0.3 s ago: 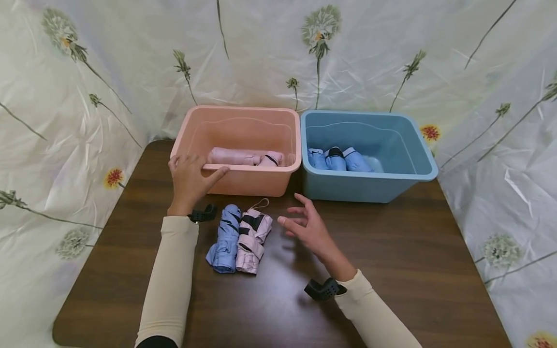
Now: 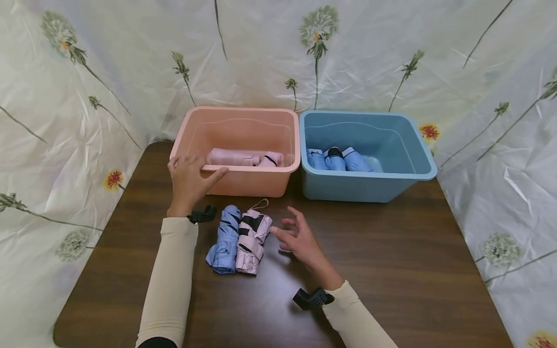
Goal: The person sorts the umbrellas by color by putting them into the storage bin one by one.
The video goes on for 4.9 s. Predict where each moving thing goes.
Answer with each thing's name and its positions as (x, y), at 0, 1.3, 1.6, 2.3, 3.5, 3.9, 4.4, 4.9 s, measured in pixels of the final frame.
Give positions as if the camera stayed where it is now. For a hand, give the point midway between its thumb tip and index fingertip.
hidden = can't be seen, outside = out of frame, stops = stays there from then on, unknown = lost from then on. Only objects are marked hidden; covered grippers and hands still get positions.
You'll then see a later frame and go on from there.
pink folded umbrella with black stripes: (252, 242) (252, 242) (252, 242) (254, 240) (270, 223) (274, 214) (277, 198) (273, 161)
right hand: (290, 215) (262, 246) (260, 245) (265, 244) (292, 230) (302, 223) (311, 211) (308, 171)

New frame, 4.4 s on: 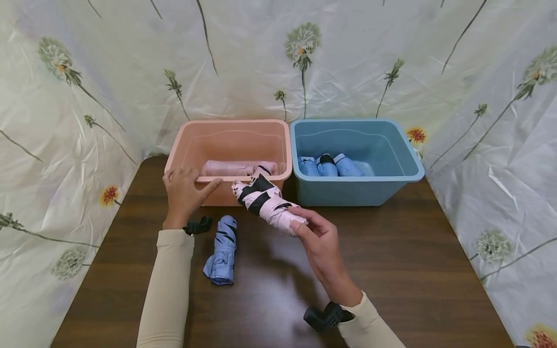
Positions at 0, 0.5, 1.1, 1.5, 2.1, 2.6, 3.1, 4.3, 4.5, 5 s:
pink folded umbrella with black stripes: (269, 204) (264, 168) (248, 140) (235, 137) (233, 147) hidden hidden hidden hidden hidden
right hand: (303, 215) (297, 176) (278, 144) (264, 137) (257, 144) (254, 139) (256, 138) (258, 135) (257, 134) (260, 142)

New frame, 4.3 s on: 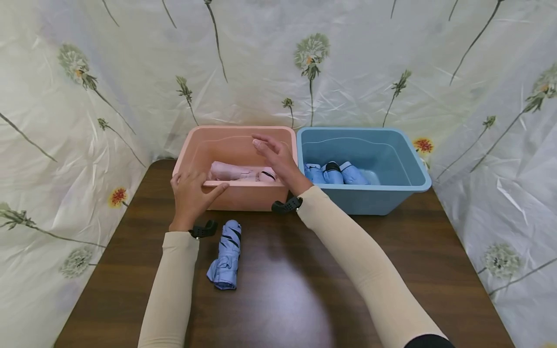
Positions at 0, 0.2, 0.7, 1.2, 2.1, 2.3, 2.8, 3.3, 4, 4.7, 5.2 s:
blue folded umbrella: (227, 255) (227, 255) (227, 255) (227, 255) (227, 255) (227, 255) (227, 255) (228, 255) (227, 255) (239, 255) (263, 256)
right hand: (265, 140) (265, 140) (267, 148) (269, 174) (266, 209) (266, 216) (251, 228) (239, 236) (237, 238) (248, 238) (271, 237)

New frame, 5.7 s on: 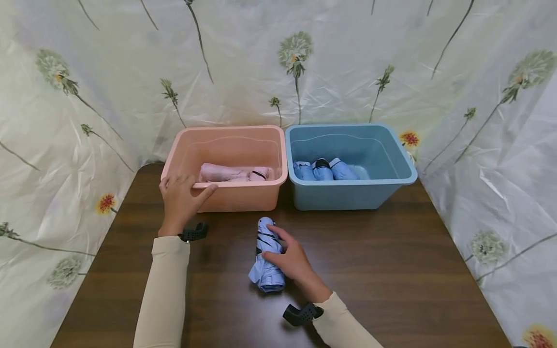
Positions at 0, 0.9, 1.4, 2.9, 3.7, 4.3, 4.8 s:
blue folded umbrella: (268, 255) (300, 238) (331, 207) (374, 146) (374, 156) (372, 158) (362, 172)
right hand: (276, 235) (308, 217) (341, 187) (378, 130) (376, 143) (374, 150) (373, 145)

